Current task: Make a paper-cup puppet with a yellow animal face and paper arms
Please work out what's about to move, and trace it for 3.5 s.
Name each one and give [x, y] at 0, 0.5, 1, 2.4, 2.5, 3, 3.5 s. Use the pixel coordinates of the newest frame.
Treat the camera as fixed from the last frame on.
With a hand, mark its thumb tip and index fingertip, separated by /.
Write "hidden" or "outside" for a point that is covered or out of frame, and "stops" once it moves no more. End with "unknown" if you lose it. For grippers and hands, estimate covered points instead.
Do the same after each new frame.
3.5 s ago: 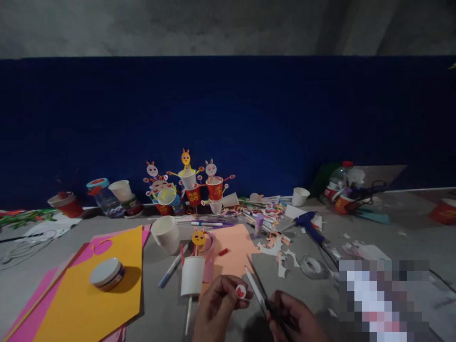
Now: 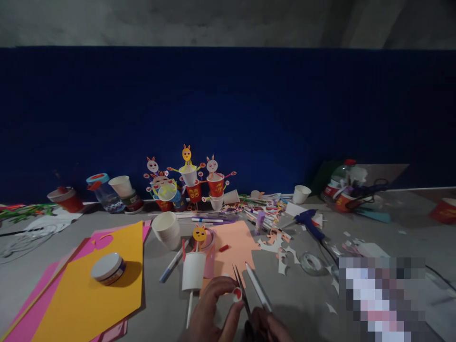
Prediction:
small round red-and-white paper paw: [237, 294] [237, 294] [238, 293] [247, 305] [248, 305] [243, 298] [243, 297]
left hand: [235, 299]/[235, 293] [236, 300]/[235, 293] [234, 300]/[236, 290] [240, 309]/[249, 297] [241, 310]/[251, 298] [236, 302]/[241, 296] [238, 302]/[243, 295]

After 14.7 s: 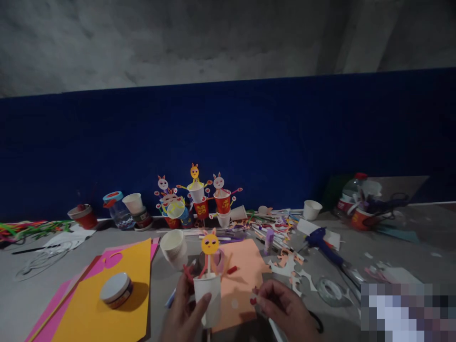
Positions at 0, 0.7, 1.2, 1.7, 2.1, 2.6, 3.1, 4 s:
small round red-and-white paper paw: [254, 300] [248, 311] [250, 292] [237, 283] stops
white paper-cup puppet with yellow face: [208, 299] [241, 316] [248, 328] [256, 334] [257, 336] [256, 335] stops
left hand: [202, 288]/[189, 266] [217, 294]/[225, 282] [226, 300]/[228, 282] [234, 300]/[234, 285] [236, 300]/[235, 286] [237, 300]/[234, 287] [234, 301]/[235, 287] [234, 298]/[236, 287]
right hand: [257, 295]/[260, 304] [253, 307]/[256, 314] [257, 293]/[261, 303] [241, 285]/[243, 292] [240, 281]/[242, 291] [241, 281]/[243, 292] [237, 283]/[240, 291] [236, 280]/[244, 294]

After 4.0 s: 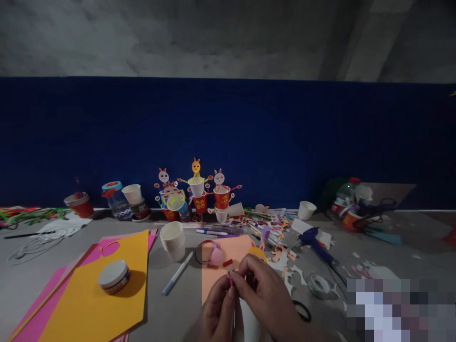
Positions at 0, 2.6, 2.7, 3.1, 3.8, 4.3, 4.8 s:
small round red-and-white paper paw: [230, 275] [183, 267] [182, 265] [186, 262] [195, 257] stops
white paper-cup puppet with yellow face: [248, 321] [197, 302] [196, 299] [198, 298] [202, 295] stops
white marker with red tip: [272, 318] [272, 318] [272, 318] [272, 318] [265, 297] [266, 271] [251, 273]
left hand: [232, 286]/[233, 277] [192, 287]/[181, 272] [190, 286]/[180, 273] [186, 291]/[179, 279] [236, 330]/[237, 300] outside/[242, 309] outside/[243, 314]
right hand: [234, 271]/[241, 283] [237, 298]/[228, 296] [239, 299]/[229, 295] [275, 268]/[270, 271] [266, 308]/[251, 292] [251, 283]/[255, 292] [247, 295]/[248, 299]

